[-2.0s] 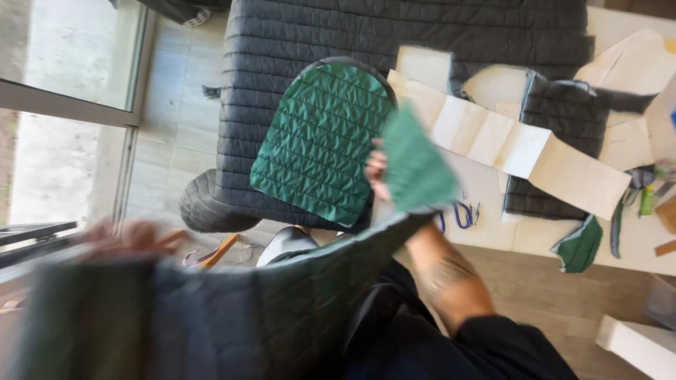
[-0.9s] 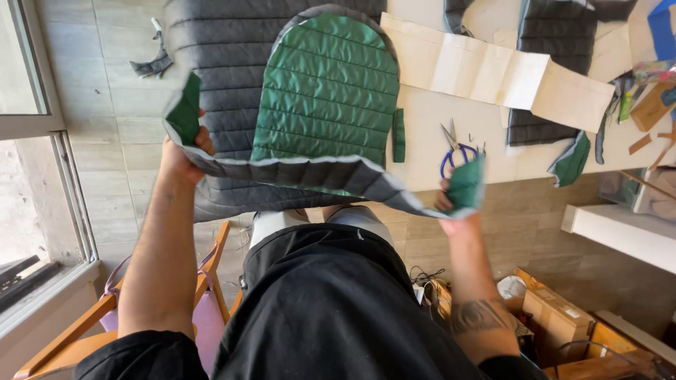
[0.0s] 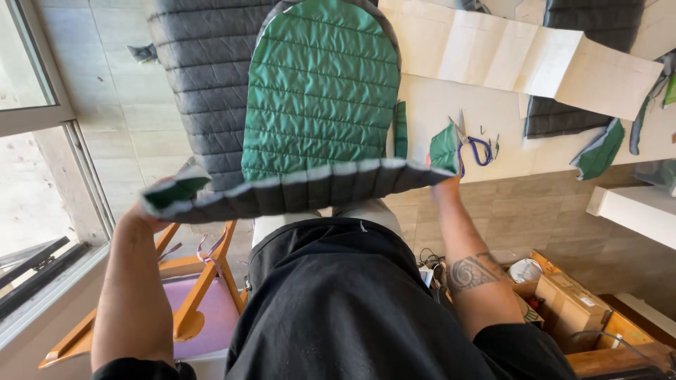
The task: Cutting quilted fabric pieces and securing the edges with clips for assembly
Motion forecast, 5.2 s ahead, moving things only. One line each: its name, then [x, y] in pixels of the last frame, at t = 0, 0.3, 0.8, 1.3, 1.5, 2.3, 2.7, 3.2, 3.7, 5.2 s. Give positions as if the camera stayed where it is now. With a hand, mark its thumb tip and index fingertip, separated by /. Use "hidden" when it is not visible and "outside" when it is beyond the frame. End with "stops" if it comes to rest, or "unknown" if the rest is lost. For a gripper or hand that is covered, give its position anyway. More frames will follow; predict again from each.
long grey and green quilted fabric strip: [312, 188] [307, 183] [297, 172] [311, 194] [311, 198] [308, 200] [306, 201] [306, 203] [314, 202] [286, 187]
left hand: [175, 171]/[172, 168] [219, 106]/[216, 103] [259, 125]/[221, 97] [255, 171]/[261, 131] [259, 179]/[265, 141] [272, 145]/[237, 108] [280, 135]/[255, 100] [280, 144]/[265, 109] [230, 176]/[223, 156] [233, 206]/[223, 178]
right hand: [429, 143]/[431, 136] [412, 113]/[409, 105] [390, 128]/[399, 111] [381, 123]/[386, 116] [381, 124]/[385, 117] [382, 145]/[391, 122] [349, 159]/[366, 124] [338, 162]/[355, 134] [404, 175]/[402, 166] [393, 157]/[399, 156]

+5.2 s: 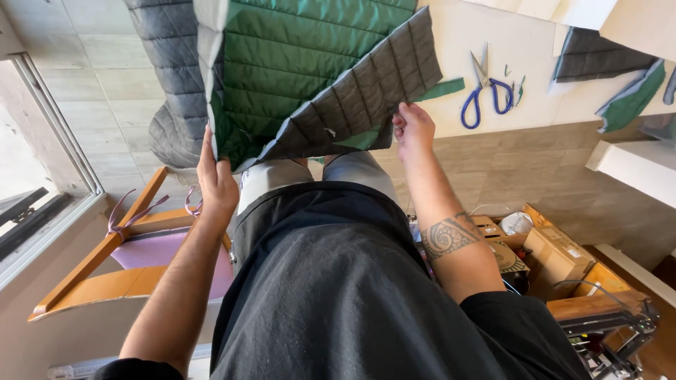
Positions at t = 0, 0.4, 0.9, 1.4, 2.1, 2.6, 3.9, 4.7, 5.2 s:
long grey and green quilted fabric strip: [280, 137] [280, 142] [288, 176] [328, 185] [324, 195] [299, 171] [305, 149] [313, 146] [308, 148]
left hand: [218, 160]/[205, 125] [203, 165]/[183, 138] [298, 196]/[266, 128] [284, 194]/[292, 180] [213, 178]/[167, 170] [190, 146]/[140, 132] [177, 102]/[180, 101] [211, 74]/[211, 74] [251, 75]/[247, 60]
right hand: [402, 104]/[409, 104] [427, 112]/[436, 102] [372, 186]/[371, 165] [483, 173]/[489, 157] [468, 154]/[461, 147] [419, 119]/[406, 118] [426, 111]/[411, 107] [419, 99]/[408, 99] [396, 83]/[399, 78]

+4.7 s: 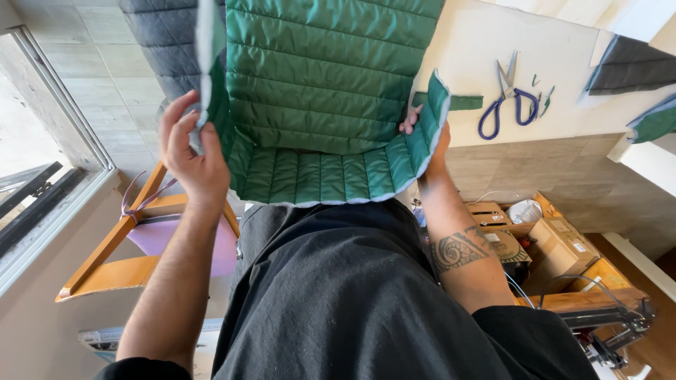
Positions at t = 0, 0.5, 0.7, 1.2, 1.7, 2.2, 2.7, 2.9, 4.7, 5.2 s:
long grey and green quilted fabric strip: [312, 176] [306, 178] [300, 180] [307, 179] [302, 179] [304, 179] [309, 160] [306, 158] [290, 161] [290, 161]
left hand: [203, 118]/[203, 119] [245, 114]/[241, 100] [267, 123]/[249, 91] [296, 118]/[255, 76] [299, 120]/[257, 76] [296, 125]/[252, 80] [363, 141]/[365, 100] [375, 134]/[387, 99] [457, 168]/[467, 160] [560, 194]/[558, 174]
right hand: [428, 113]/[416, 112] [404, 97]/[408, 91] [399, 98]/[406, 94] [399, 97]/[404, 95] [404, 94]/[410, 91] [399, 93]/[406, 90] [395, 91]/[404, 84] [390, 91]/[399, 84] outside outside

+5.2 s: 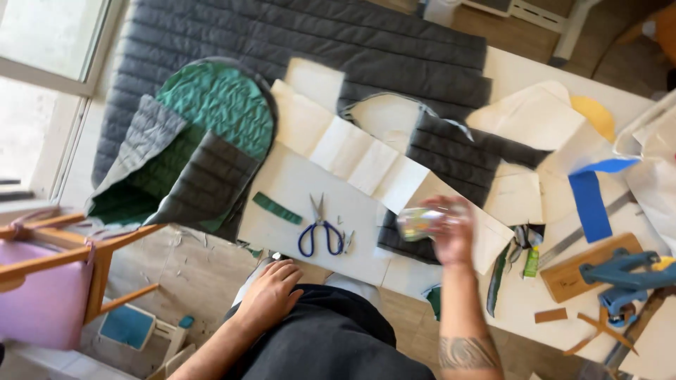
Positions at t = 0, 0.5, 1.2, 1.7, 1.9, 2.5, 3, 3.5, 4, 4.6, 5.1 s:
long grey and green quilted fabric strip: [143, 190] [143, 190] [143, 190] [143, 190] [138, 193] [164, 189] [161, 196] stops
clear glass jar: [428, 222] [332, 217] [365, 146] stops
bunch of colourful sewing clips: [416, 224] [326, 201] [321, 181] stops
purple sewing clip: hidden hidden hidden hidden hidden [285, 175] [262, 201] [262, 184] [259, 167] stops
left hand: [303, 293]/[303, 273] [232, 283]/[231, 263] [187, 264]/[192, 246] [214, 212]/[218, 207] [236, 166]/[232, 167] [260, 157]/[254, 157] [266, 157]/[256, 156] [249, 153]/[265, 154] [249, 155]/[262, 156] stops
right hand: [454, 220]/[451, 199] [301, 206]/[328, 204] [358, 145]/[386, 138] [314, 168]/[319, 161] [314, 171]/[319, 157] [277, 168]/[281, 171] [259, 198]/[262, 192] [261, 183]/[263, 181] [262, 166]/[271, 170] [261, 163]/[270, 167] [256, 164]/[264, 169]

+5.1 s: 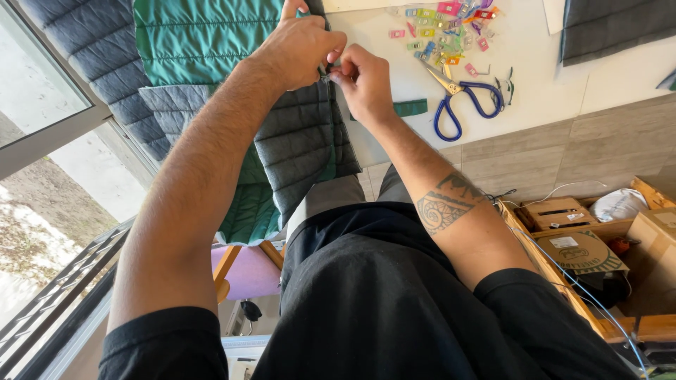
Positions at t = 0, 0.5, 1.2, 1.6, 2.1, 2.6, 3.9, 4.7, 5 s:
long grey and green quilted fabric strip: [264, 185] [263, 186] [263, 188] [263, 188] [246, 190] [248, 194] [242, 202] [251, 202] [250, 192]
left hand: [317, 75]/[327, 62] [310, 71]/[327, 61] [313, 75]/[328, 63] [314, 73]/[326, 53] [334, 141]/[313, 121] [321, 125]/[320, 122] [312, 129]/[315, 126] [307, 194]/[311, 184] [324, 164]/[312, 153]
right hand: [333, 76]/[352, 77] [333, 75]/[352, 76] [333, 78]/[352, 80] [332, 79]/[336, 64] [350, 102]/[349, 96] [418, 47]/[415, 43] [333, 111]/[348, 106] [394, 43]/[396, 39] [375, 130]/[379, 129]

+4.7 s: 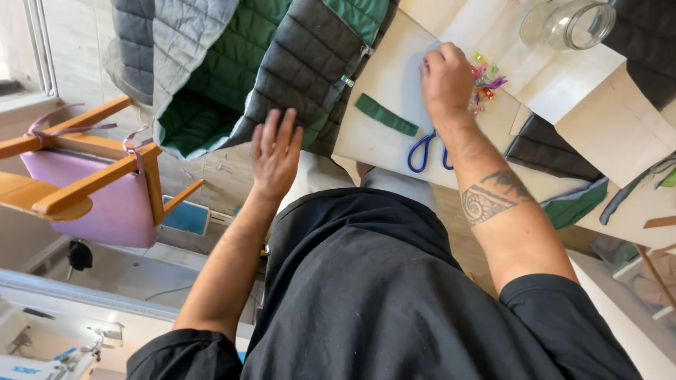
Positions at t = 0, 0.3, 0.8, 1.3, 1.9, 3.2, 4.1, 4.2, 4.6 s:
long grey and green quilted fabric strip: [206, 116] [204, 110] [210, 109] [212, 109] [214, 108] [216, 118] [228, 117] [228, 108] [237, 111]
pink sewing clip: hidden [376, 122] [351, 137] [349, 116] [331, 113] [362, 129] hidden hidden hidden
left hand: [297, 135]/[303, 130] [318, 121]/[311, 106] [318, 120]/[321, 116] [313, 116]/[317, 110] [314, 117]/[324, 108] [332, 125]/[327, 114] [327, 94]/[326, 99] [324, 97]/[333, 98] [317, 95]/[336, 98]
right hand: [424, 66]/[429, 63] [371, 122]/[376, 123] [350, 138]/[351, 133] [348, 116]/[361, 119] [331, 114]/[349, 120] [365, 121]/[358, 122] [301, 149]/[298, 143] [301, 135]/[295, 136] [309, 140]/[307, 153]

